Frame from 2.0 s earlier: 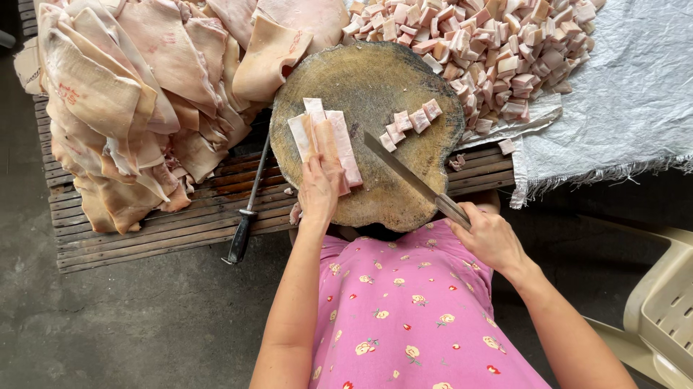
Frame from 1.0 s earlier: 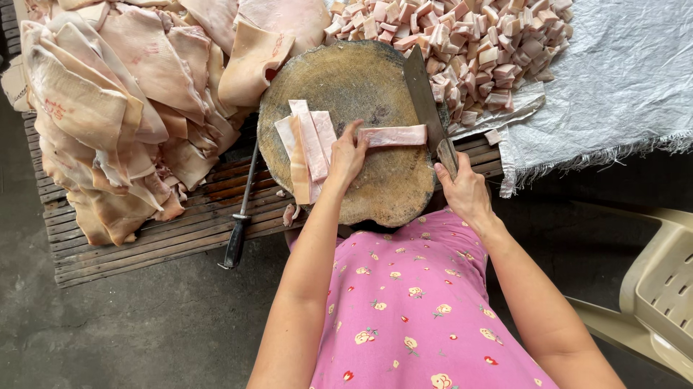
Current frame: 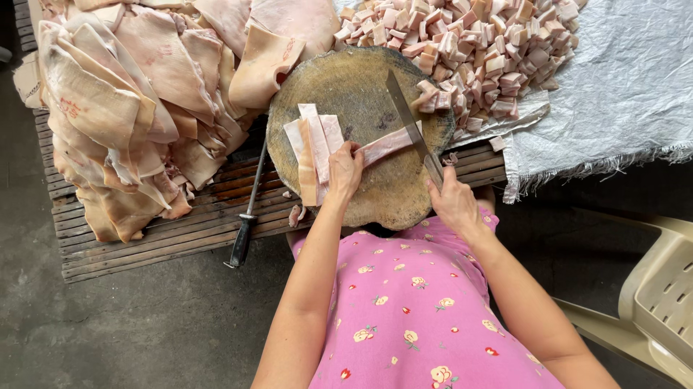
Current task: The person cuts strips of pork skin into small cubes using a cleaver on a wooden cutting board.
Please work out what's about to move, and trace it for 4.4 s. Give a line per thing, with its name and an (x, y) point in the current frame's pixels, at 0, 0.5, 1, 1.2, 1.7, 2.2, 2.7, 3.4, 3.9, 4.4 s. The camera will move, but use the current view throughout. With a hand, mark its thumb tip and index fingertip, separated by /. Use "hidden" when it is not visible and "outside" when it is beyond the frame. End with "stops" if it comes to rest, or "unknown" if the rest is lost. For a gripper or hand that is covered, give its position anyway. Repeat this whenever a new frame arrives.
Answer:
steel cleaver with wooden handle: (413, 128) (400, 122) (399, 96) (394, 121) (386, 133) (378, 134) (431, 95) (497, 68) (435, 119) (431, 123)
left hand: (358, 148)/(357, 145) (360, 145)/(359, 142) (363, 143)/(365, 142) (364, 142)/(364, 140) (368, 142)/(366, 139) (365, 141)/(362, 135) (386, 153)/(368, 130) (454, 59)/(428, 20) (326, 152)/(316, 147) (339, 159)/(318, 140)
right hand: (427, 175)/(440, 171) (419, 173)/(435, 169) (417, 173)/(430, 165) (416, 175)/(428, 171) (407, 183)/(421, 177) (405, 188)/(418, 182) (439, 168)/(445, 169) (476, 130)/(475, 141) (445, 179)/(457, 172) (437, 181)/(452, 175)

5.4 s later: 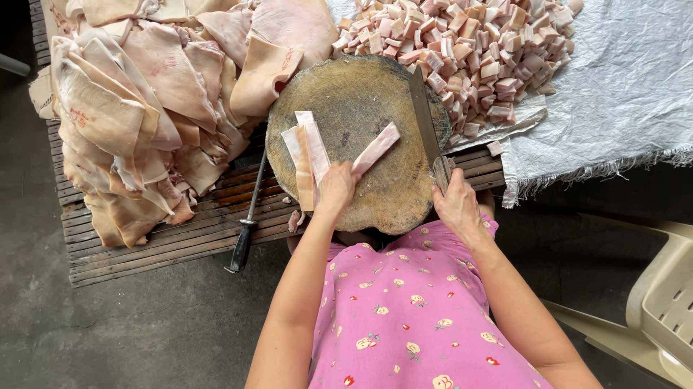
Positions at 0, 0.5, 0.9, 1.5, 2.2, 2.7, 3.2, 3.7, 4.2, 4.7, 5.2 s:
steel cleaver with wooden handle: (428, 124) (425, 119) (404, 115) (395, 117) (401, 114) (392, 130) (379, 126) (424, 98) (457, 127) (441, 114) (431, 120)
pale pink pork skin strip: (375, 150) (379, 134) (381, 136) (377, 141) (378, 140) (380, 139) (383, 142) (387, 137) (436, 64) hidden hidden
left hand: (359, 174)/(350, 167) (354, 144)/(347, 142) (354, 146)/(349, 143) (358, 147)/(354, 144) (366, 143)/(364, 139) (368, 140)/(366, 135) (369, 140)/(366, 138) (396, 165)/(373, 134) (438, 83)/(415, 53) (304, 147)/(292, 139) (308, 153)/(307, 142)
right hand: (435, 185)/(451, 178) (433, 171)/(446, 171) (416, 162)/(431, 159) (410, 165)/(425, 161) (418, 168)/(427, 169) (412, 180)/(427, 171) (400, 181)/(414, 177) (432, 169)/(442, 167) (442, 182)/(450, 186) (441, 172)/(452, 171) (436, 180)/(452, 173)

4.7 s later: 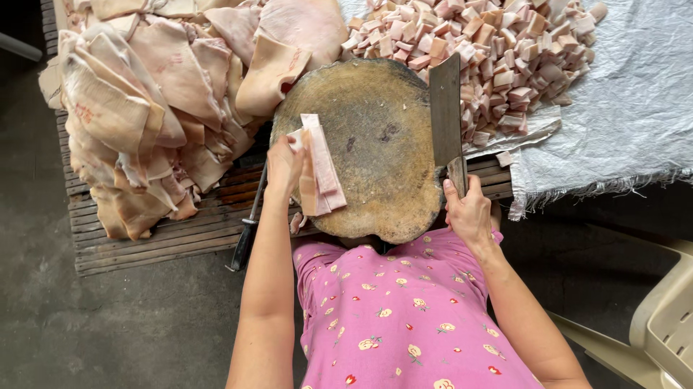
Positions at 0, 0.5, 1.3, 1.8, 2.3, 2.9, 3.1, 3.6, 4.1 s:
steel cleaver with wooden handle: (447, 121) (437, 126) (436, 86) (420, 93) (412, 108) (408, 101) (409, 83) (405, 84) (389, 91)
tan-backed pork skin strip: (307, 173) (294, 176) (383, 152) (378, 154) stops
left hand: (307, 149)/(294, 140) (309, 156)/(310, 144) (354, 168)/(346, 151) (352, 163)/(351, 160) (354, 160)/(351, 155) (362, 155)/(359, 152) (365, 155)/(361, 152) (368, 155)/(365, 149) (365, 152)/(365, 148)
right hand: (444, 182)/(456, 179) (439, 187)/(456, 181) (439, 172)/(454, 162) (435, 168)/(450, 162) (429, 170)/(441, 165) (424, 172)/(436, 169) (413, 174)/(426, 169) (413, 180)/(425, 174) (410, 187)/(423, 176)

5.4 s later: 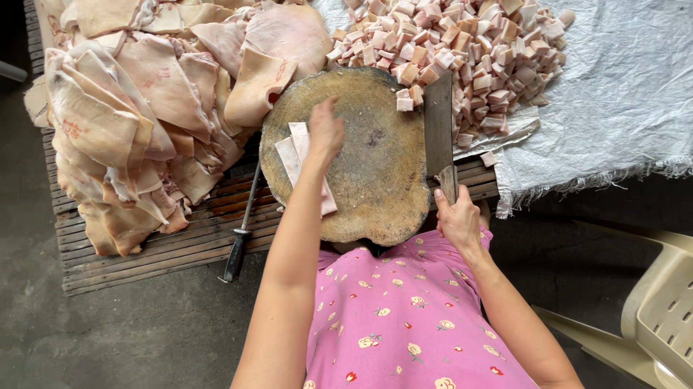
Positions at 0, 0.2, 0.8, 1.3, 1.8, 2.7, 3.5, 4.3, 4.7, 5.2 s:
steel cleaver with wooden handle: (440, 134) (420, 134) (426, 143) (412, 126) (396, 127) (388, 98) (373, 133) (380, 121) (391, 173) (406, 141)
long whitish pork skin strip: (302, 146) (308, 159) (356, 145) (367, 150) (363, 153) (365, 155) (363, 157) (367, 152) (377, 139) hidden
wide whitish pork skin strip: hidden (310, 161) (310, 161) (310, 161) (310, 161) (310, 161) (310, 161) (310, 161) (311, 168) (343, 160)
left hand: (339, 120)/(336, 98) (305, 153)/(296, 149) (354, 144)/(355, 139) (341, 163)/(335, 159) (341, 162)/(336, 158) (351, 160)/(347, 157) (358, 157)/(353, 155) (324, 159)/(319, 148) (327, 179)/(307, 172) (350, 156)/(350, 146)
right hand: (436, 191)/(445, 195) (427, 200)/(438, 195) (434, 200)/(449, 192) (424, 185)/(438, 176) (413, 178)/(427, 175) (401, 175)/(415, 169) (395, 187)/(408, 182) (404, 195)/(416, 188) (425, 217)/(439, 210) (423, 194)/(439, 188)

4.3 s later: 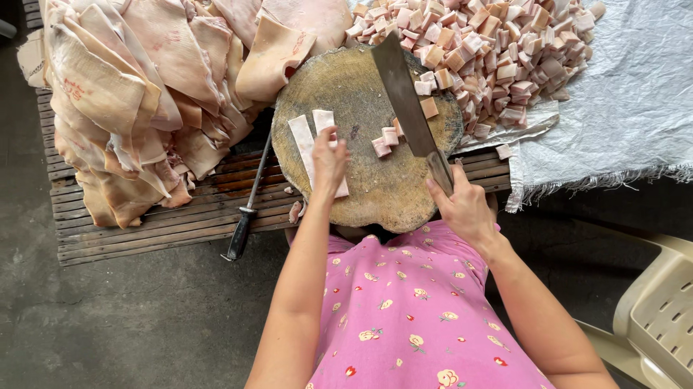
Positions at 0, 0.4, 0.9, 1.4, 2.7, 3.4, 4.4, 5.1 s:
steel cleaver with wooden handle: (408, 108) (412, 162) (430, 131) (423, 116) (425, 76) (399, 96) (403, 87) (387, 102)
long whitish pork skin strip: (387, 140) (396, 128) hidden hidden hidden hidden hidden hidden
wide whitish pork skin strip: (329, 149) (331, 153) (367, 145) (370, 146) (372, 150) (377, 153) stops
left hand: (342, 144)/(337, 133) (343, 165)/(323, 158) (371, 142)/(371, 133) (337, 160)/(332, 156) (348, 158)/(344, 153) (359, 158)/(353, 154) (368, 155)/(367, 152) (361, 153)/(358, 148)
right hand: (428, 185)/(439, 179) (445, 209)/(458, 203) (443, 186)/(459, 181) (438, 175)/(450, 169) (434, 168)/(447, 160) (415, 178)/(430, 173) (422, 177)/(434, 169) (406, 189)/(419, 180)

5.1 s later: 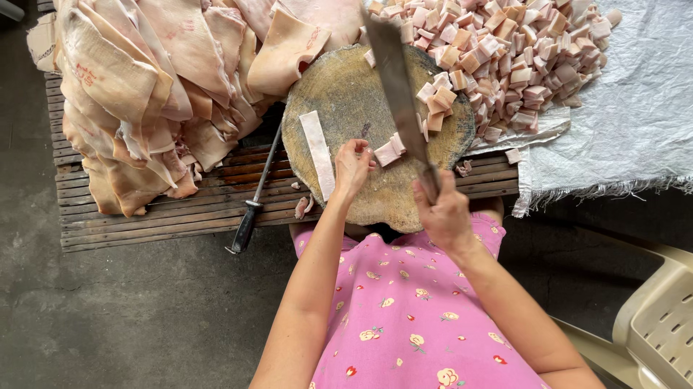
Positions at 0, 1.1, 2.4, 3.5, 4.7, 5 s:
steel cleaver with wooden handle: (401, 99) (510, 100) (501, 101) (444, 132) (414, 132) (438, 85)
wide whitish pork skin strip: (389, 151) (465, 76) hidden hidden hidden hidden
flat white pork skin strip: (318, 155) (318, 155) (318, 155) (393, 147) (382, 154) (389, 150)
left hand: (370, 150)/(367, 145) (469, 96)/(456, 52) (376, 95)/(374, 80) (365, 157)/(363, 151) (355, 161)/(353, 155) (359, 159)/(359, 153)
right hand: (415, 188)/(429, 180) (486, 150)/(487, 156) (493, 174)/(504, 170) (449, 191)/(461, 186) (431, 183)/(444, 179) (436, 173)/(448, 173)

